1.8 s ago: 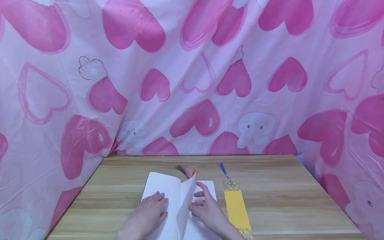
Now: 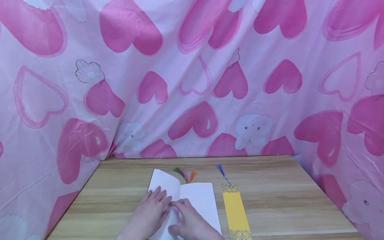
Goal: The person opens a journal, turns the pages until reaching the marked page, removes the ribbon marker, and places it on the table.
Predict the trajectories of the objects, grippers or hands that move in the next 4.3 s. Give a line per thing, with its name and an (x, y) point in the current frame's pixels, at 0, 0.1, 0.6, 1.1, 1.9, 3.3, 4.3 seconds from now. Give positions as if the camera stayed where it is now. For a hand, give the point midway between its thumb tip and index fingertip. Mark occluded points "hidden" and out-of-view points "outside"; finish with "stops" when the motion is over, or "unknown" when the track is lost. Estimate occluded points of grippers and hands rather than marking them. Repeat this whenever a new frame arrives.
left hand: (169, 209) (167, 211) (163, 213) (164, 214) (164, 214) (161, 213) (170, 198)
right hand: (168, 220) (169, 222) (183, 232) (201, 232) (210, 231) (181, 198) (166, 214)

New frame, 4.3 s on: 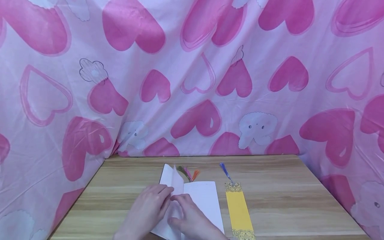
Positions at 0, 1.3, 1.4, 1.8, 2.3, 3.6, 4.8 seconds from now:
left hand: (172, 197) (179, 207) (177, 209) (174, 211) (173, 211) (173, 210) (165, 200)
right hand: (168, 213) (182, 227) (188, 230) (199, 232) (202, 233) (205, 200) (176, 206)

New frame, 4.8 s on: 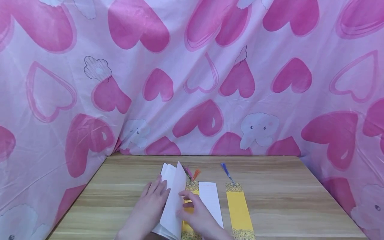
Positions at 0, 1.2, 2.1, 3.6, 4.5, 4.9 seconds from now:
yellow bookmark with green tassel: (191, 205) (191, 205) (191, 205) (211, 191) (259, 192) (261, 205)
left hand: (167, 198) (178, 205) (173, 205) stops
right hand: (177, 205) (174, 208) (202, 192) (217, 184) (264, 184) (266, 198)

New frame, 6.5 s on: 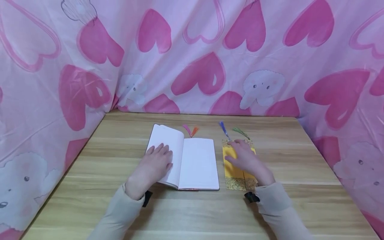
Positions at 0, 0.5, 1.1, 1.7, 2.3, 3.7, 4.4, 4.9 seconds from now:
left hand: (172, 161) (172, 162) (172, 162) (172, 162) (171, 162) (170, 154) (176, 158) (172, 161)
right hand: (228, 151) (201, 173) (203, 177) (207, 162) (196, 147) (174, 164) (174, 169) (186, 176)

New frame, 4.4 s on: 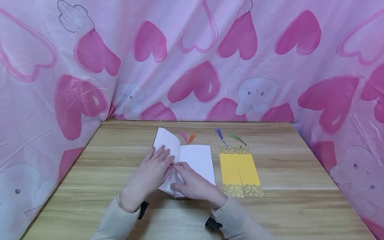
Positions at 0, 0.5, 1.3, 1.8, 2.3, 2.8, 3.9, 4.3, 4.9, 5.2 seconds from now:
left hand: (172, 164) (169, 167) (168, 167) (168, 167) (168, 167) (167, 166) (162, 163) (166, 158) (177, 166) (174, 167)
right hand: (170, 176) (183, 183) (198, 186) (203, 179) (203, 169) (200, 155) (174, 169) (170, 174) (171, 180) (170, 184)

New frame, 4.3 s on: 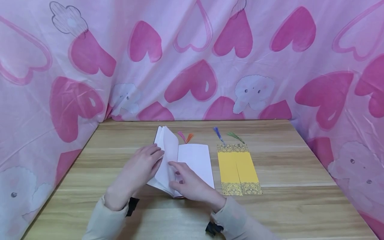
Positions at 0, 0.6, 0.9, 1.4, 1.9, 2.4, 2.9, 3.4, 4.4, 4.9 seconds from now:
left hand: (163, 158) (174, 166) (171, 167) (168, 170) (166, 171) (165, 172) (165, 172) (165, 171) (163, 167) (161, 161)
right hand: (168, 174) (168, 180) (168, 184) (176, 190) (188, 186) (192, 186) (195, 187) (195, 189) (179, 159) (167, 165)

